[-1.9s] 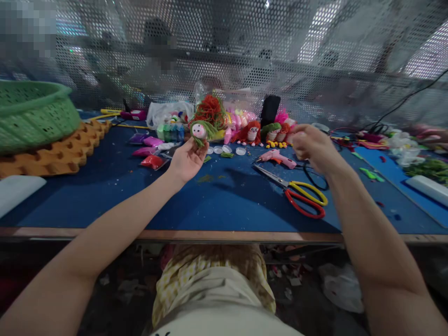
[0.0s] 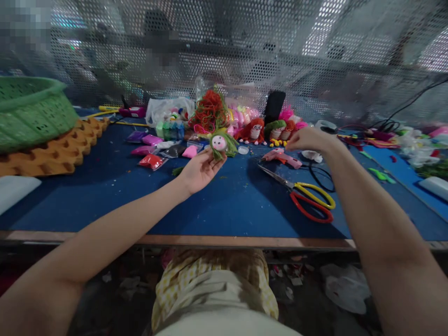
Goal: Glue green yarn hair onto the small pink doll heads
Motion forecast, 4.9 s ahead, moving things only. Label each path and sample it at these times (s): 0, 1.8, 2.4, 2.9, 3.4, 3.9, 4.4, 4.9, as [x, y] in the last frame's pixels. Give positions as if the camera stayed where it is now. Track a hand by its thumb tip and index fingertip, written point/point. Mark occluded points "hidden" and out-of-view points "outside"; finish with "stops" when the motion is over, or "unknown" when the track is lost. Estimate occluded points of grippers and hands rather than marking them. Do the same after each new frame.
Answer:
pink doll head with green yarn hair: [220, 144] [225, 154] [223, 151] [223, 150] [225, 150] [224, 150] [219, 145] [220, 146]
pink hot glue gun: [281, 157] [277, 155] [281, 149] [283, 151] [278, 148] [280, 148] [267, 150] [267, 150]
left hand: [212, 153]/[216, 142] [217, 161]/[218, 153] [215, 156]/[219, 146] [214, 155]/[217, 145] [215, 154]/[215, 151] [215, 154]/[216, 149] [210, 153]/[214, 139] [211, 154]/[216, 143]
right hand: [284, 141]/[290, 146] [277, 161]/[285, 165] [283, 150]/[286, 149] [268, 174]/[264, 172] [280, 159]/[285, 159] [283, 152]/[298, 153] [268, 155]/[270, 153] [267, 155]/[268, 159]

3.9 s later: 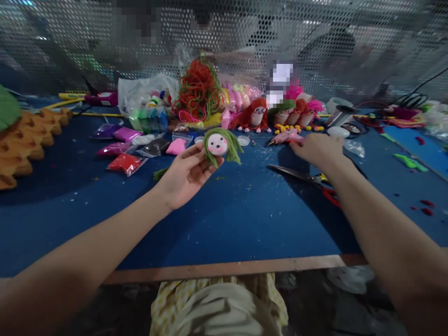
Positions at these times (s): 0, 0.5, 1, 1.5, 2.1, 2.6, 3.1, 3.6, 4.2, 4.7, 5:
pink doll head with green yarn hair: [218, 145] [212, 138] [213, 140] [213, 141] [218, 143] [220, 143] [225, 150] [235, 172] [235, 168] stops
pink hot glue gun: [290, 137] [277, 141] stops
left hand: [206, 151]/[207, 144] [200, 149]/[204, 130] [201, 151]/[207, 135] [202, 150]/[202, 143] [206, 149]/[208, 144] [209, 147]/[209, 143] [215, 151]/[219, 148] [230, 168]/[229, 166] [228, 165]/[228, 166] stops
right hand: [292, 141]/[309, 141] [274, 146]/[275, 144] [272, 147]/[272, 151] [277, 136]/[279, 138] [264, 151]/[262, 153] [267, 150]/[269, 154] [265, 148]/[264, 149] [271, 151]/[271, 152] [267, 155]/[269, 157] [263, 155]/[260, 158] [262, 156]/[260, 158]

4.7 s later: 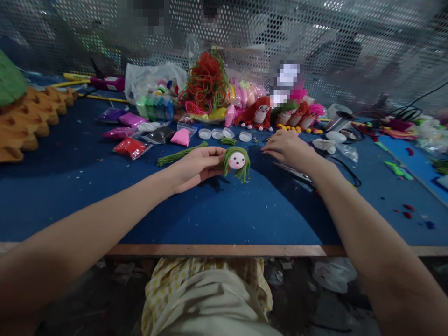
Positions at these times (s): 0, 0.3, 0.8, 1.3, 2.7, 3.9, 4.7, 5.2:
right hand: [263, 152]/[260, 155] [262, 153]/[260, 155] [264, 144]/[263, 145] [260, 152]/[259, 153] [261, 144]/[260, 148] [268, 146]/[267, 148] [273, 142]/[271, 146] [265, 144]/[265, 146]

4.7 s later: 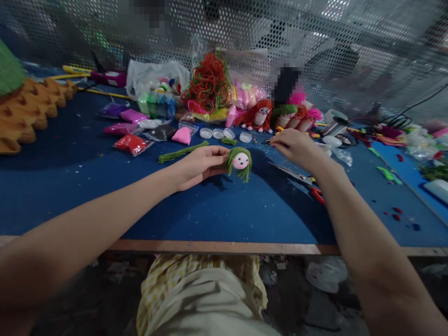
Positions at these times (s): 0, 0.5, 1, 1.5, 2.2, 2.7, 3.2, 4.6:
pink doll head with green yarn hair: [241, 161] [241, 161] [241, 161] [241, 160] [238, 155] [237, 151] [235, 147] [243, 152]
left hand: [231, 157]/[234, 157] [230, 156]/[235, 156] [231, 157]/[235, 157] [231, 157]/[235, 156] [227, 153]/[231, 152] [229, 150]/[229, 148] [227, 146]/[229, 143] [234, 143]/[232, 142]
right hand: [273, 143]/[270, 147] [264, 145]/[264, 147] [261, 143]/[262, 146] [265, 155]/[265, 157] [295, 123]/[297, 128] [367, 244]/[365, 253] [260, 129]/[258, 148] [249, 134]/[244, 143]

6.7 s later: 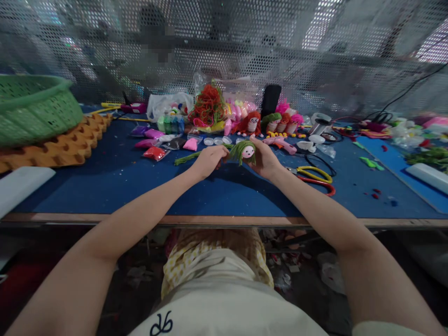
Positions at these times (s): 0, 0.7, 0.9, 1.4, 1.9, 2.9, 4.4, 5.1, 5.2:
pink doll head with green yarn hair: [246, 151] [244, 154] [242, 162] [240, 158] [239, 164] [238, 155] stops
left hand: [227, 153]/[228, 161] [229, 147]/[228, 158] [232, 146]/[233, 157] [236, 155]/[234, 158] [239, 164]/[234, 165] [237, 152]/[237, 147] [231, 145]/[231, 147] [232, 150]/[235, 150] [233, 151]/[236, 151]
right hand: [246, 134]/[244, 143] [245, 136]/[243, 147] [248, 150]/[242, 156] [246, 147]/[240, 153] [242, 160]/[240, 161] [240, 145]/[236, 144] [241, 146]/[236, 141] [242, 151]/[237, 153] [245, 151]/[238, 154]

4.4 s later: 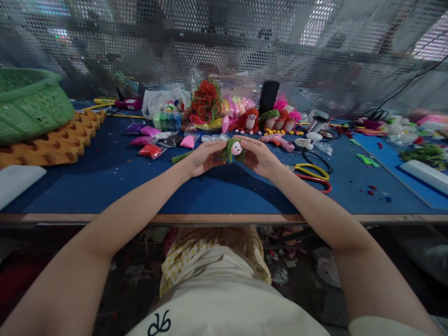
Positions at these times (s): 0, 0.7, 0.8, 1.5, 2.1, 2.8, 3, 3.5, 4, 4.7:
pink doll head with green yarn hair: [235, 148] [234, 151] [236, 151] [234, 172] [238, 168] [241, 167] [239, 151] [230, 138] [230, 137] [225, 135]
left hand: [228, 142]/[228, 144] [229, 148]/[233, 148] [230, 149]/[233, 148] [233, 157]/[227, 168] [238, 156]/[236, 163] [241, 154]/[231, 164] [234, 141]/[226, 152] [233, 142]/[225, 147] [230, 139]/[225, 143] [224, 133]/[220, 138]
right hand: [238, 143]/[234, 138] [240, 148]/[234, 151] [242, 149]/[235, 151] [244, 167]/[238, 167] [243, 155]/[239, 162] [235, 150]/[235, 159] [243, 133]/[235, 144] [236, 146]/[235, 144] [238, 149]/[231, 147] [264, 152]/[263, 158]

